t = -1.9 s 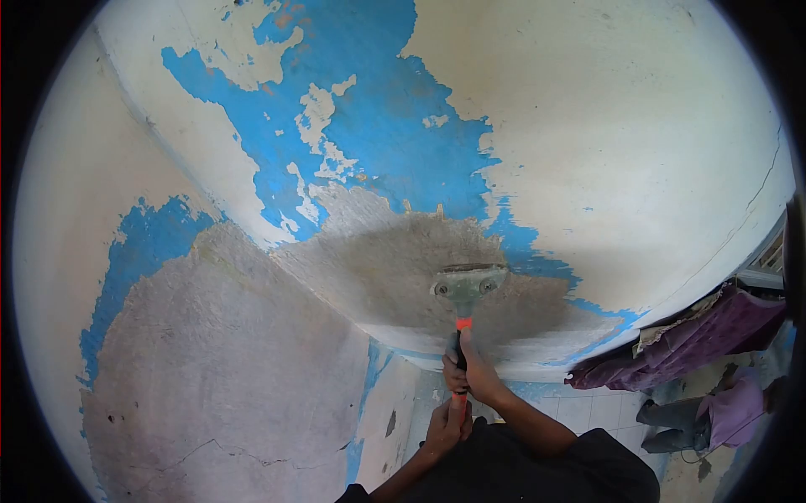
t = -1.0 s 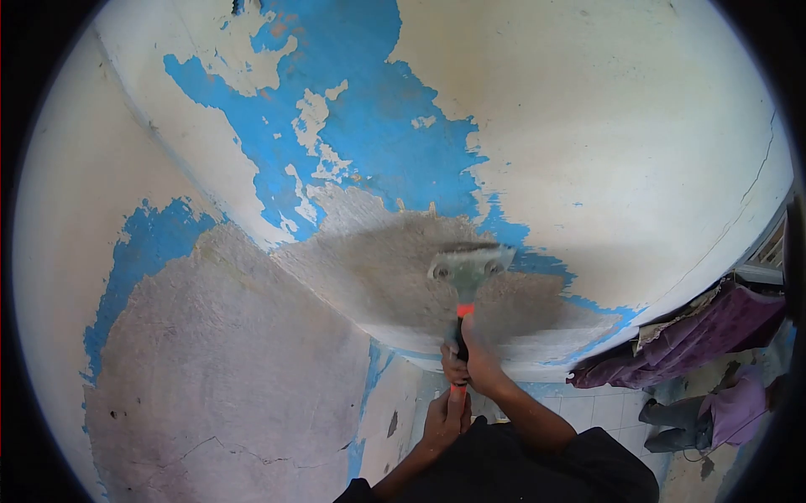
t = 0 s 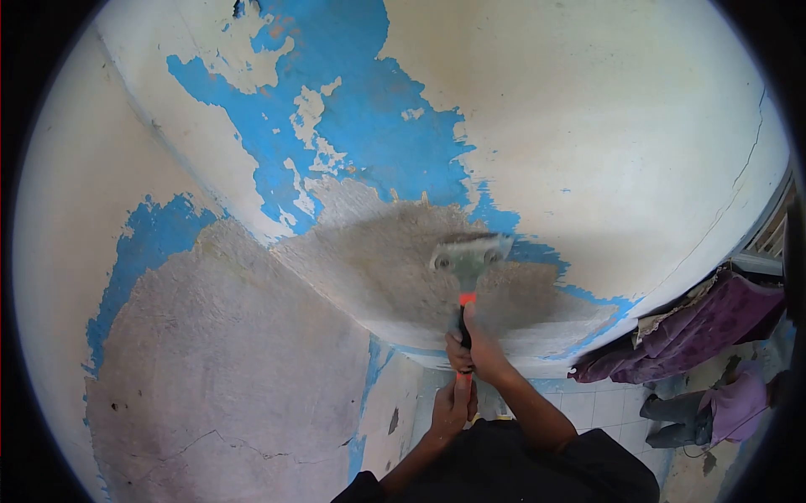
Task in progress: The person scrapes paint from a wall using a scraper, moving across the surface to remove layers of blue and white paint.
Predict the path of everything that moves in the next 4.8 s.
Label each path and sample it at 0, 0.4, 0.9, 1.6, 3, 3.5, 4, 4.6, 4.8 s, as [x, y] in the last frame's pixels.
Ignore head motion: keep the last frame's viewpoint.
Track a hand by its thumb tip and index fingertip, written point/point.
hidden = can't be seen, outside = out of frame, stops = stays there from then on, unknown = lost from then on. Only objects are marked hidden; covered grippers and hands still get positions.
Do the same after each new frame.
metal paint scraper with orange and black handle: [467, 298] [469, 294] [465, 311] [465, 315] [458, 308] [459, 298] [458, 310] [458, 291] [461, 303]

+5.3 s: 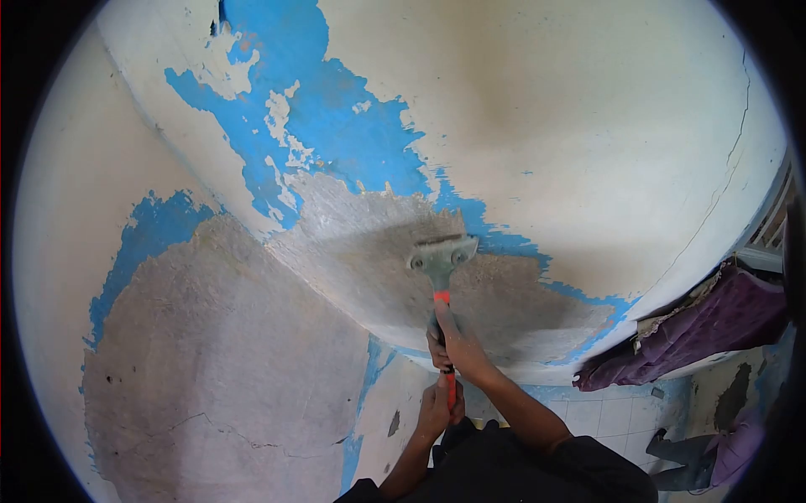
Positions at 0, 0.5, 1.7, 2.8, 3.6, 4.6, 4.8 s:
metal paint scraper with orange and black handle: [441, 297] [438, 299] [424, 288] [440, 295] [438, 291] [413, 265] [412, 293]
left hand: [439, 373]/[459, 396] [434, 374]/[454, 397] [416, 374]/[435, 400] [427, 373]/[444, 404] [423, 372]/[436, 405] [403, 353]/[421, 389] [403, 365]/[422, 397]
right hand: [440, 300]/[443, 337] [437, 300]/[437, 337] [420, 292]/[419, 331] [437, 297]/[434, 333] [431, 295]/[429, 330] [405, 274]/[409, 310] [402, 294]/[408, 324]

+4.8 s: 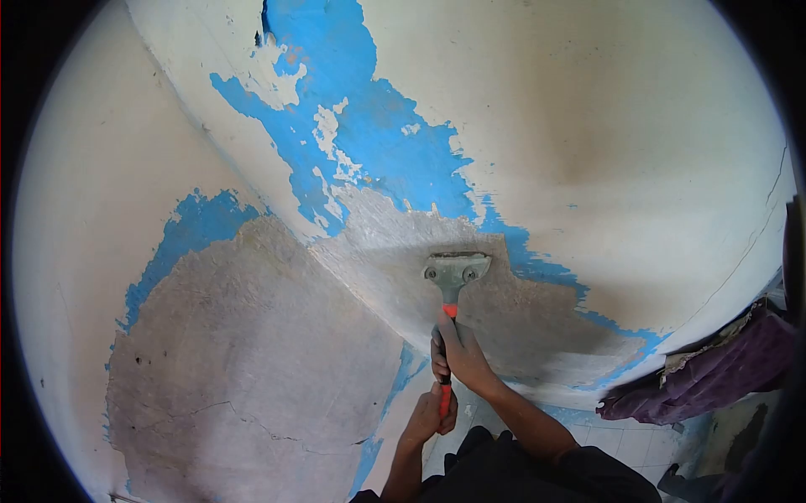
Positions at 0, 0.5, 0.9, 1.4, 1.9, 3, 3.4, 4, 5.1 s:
metal paint scraper with orange and black handle: [450, 311] [442, 313] [426, 261] [425, 260] [440, 289] [501, 338] [509, 347] [513, 339] [518, 325]
left hand: [433, 379]/[446, 412] [428, 380]/[441, 412] [411, 354]/[430, 390] [404, 355]/[427, 383] [405, 379]/[430, 387] [478, 405]/[469, 420] [498, 416]/[481, 426] [506, 404]/[495, 417] [502, 389]/[493, 396]
right hand: [439, 312]/[442, 342] [432, 315]/[435, 344] [415, 275]/[417, 312] [415, 273]/[397, 289] [435, 298]/[413, 315] [507, 332]/[481, 358] [517, 338]/[491, 365] [518, 330]/[495, 357] [523, 318]/[505, 346]

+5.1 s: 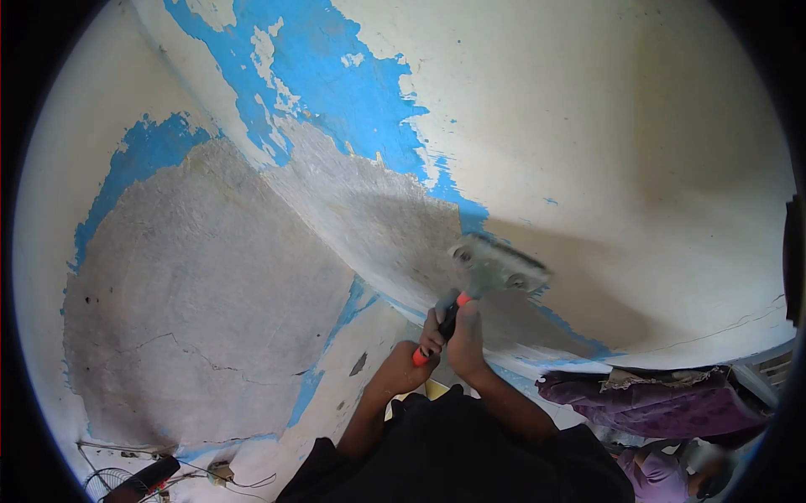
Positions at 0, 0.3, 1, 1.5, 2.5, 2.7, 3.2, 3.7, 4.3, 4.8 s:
metal paint scraper with orange and black handle: [463, 299] [467, 317] [489, 338] [496, 331] [483, 338] [484, 337] [490, 337] [484, 340] [483, 337] [486, 333]
left hand: [436, 359]/[426, 363] [458, 365]/[453, 366] [461, 382]/[451, 389] [463, 379]/[453, 386] [467, 390]/[460, 396] stops
right hand: [467, 299]/[442, 322] [474, 315]/[455, 336] [501, 335]/[473, 352] [508, 331]/[478, 349] [492, 335]/[473, 359] stops

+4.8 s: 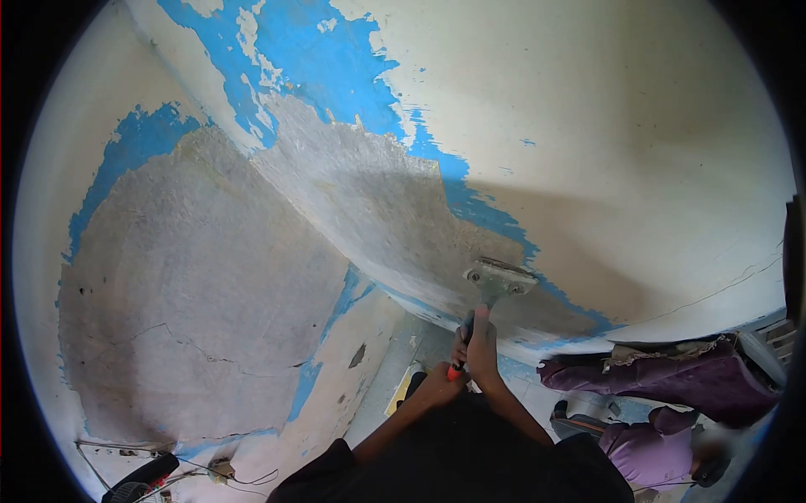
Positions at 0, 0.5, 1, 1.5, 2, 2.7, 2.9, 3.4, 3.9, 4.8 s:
metal paint scraper with orange and black handle: [481, 309] [480, 309] [482, 311] [481, 309] [477, 312] [484, 307] [482, 304] [457, 277] [447, 277] [439, 279]
left hand: [467, 376]/[461, 384] [467, 374]/[459, 383] [475, 374]/[467, 383] [472, 375]/[465, 385] [469, 378]/[462, 388] [472, 372]/[464, 379] [475, 369]/[468, 378] [463, 348]/[457, 356] [414, 343]/[426, 363] [404, 339]/[412, 361]
right hand: [481, 308]/[468, 339] [479, 306]/[467, 338] [483, 308]/[471, 337] [482, 308]/[471, 339] [476, 308]/[468, 339] [485, 304]/[469, 336] [479, 303]/[467, 335] [450, 279]/[445, 312] [443, 275]/[428, 306] [440, 272]/[421, 303]

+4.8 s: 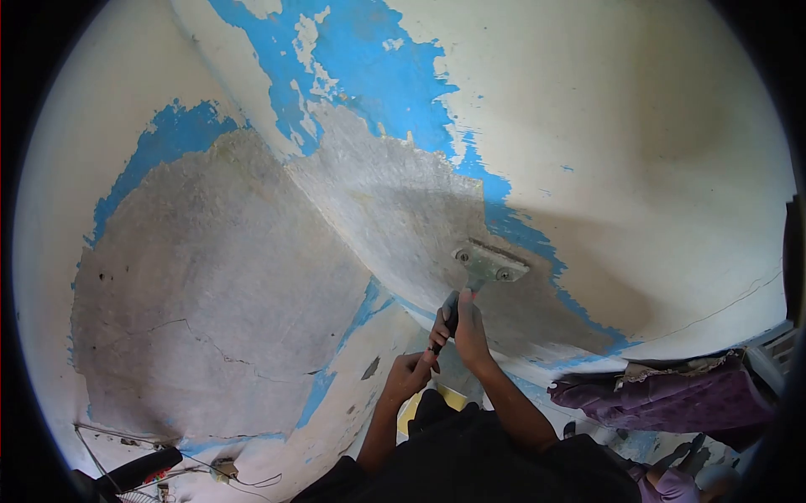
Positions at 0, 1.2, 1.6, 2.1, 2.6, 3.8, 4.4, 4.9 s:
metal paint scraper with orange and black handle: [469, 293] [477, 298] [475, 300] [472, 303] [476, 296] [482, 297] [486, 304] [491, 302]
left hand: [431, 350]/[435, 372] [443, 360]/[448, 387] [443, 366]/[447, 393] [444, 364]/[450, 391] [444, 365]/[447, 394] [449, 366]/[450, 393] [455, 371]/[455, 398] [458, 370]/[456, 397]
right hand: [472, 285]/[451, 315] [475, 292]/[459, 325] [473, 296]/[460, 328] [472, 295]/[459, 326] [472, 291]/[460, 326] [480, 293]/[466, 329] [487, 297]/[470, 333] [490, 298]/[475, 334]

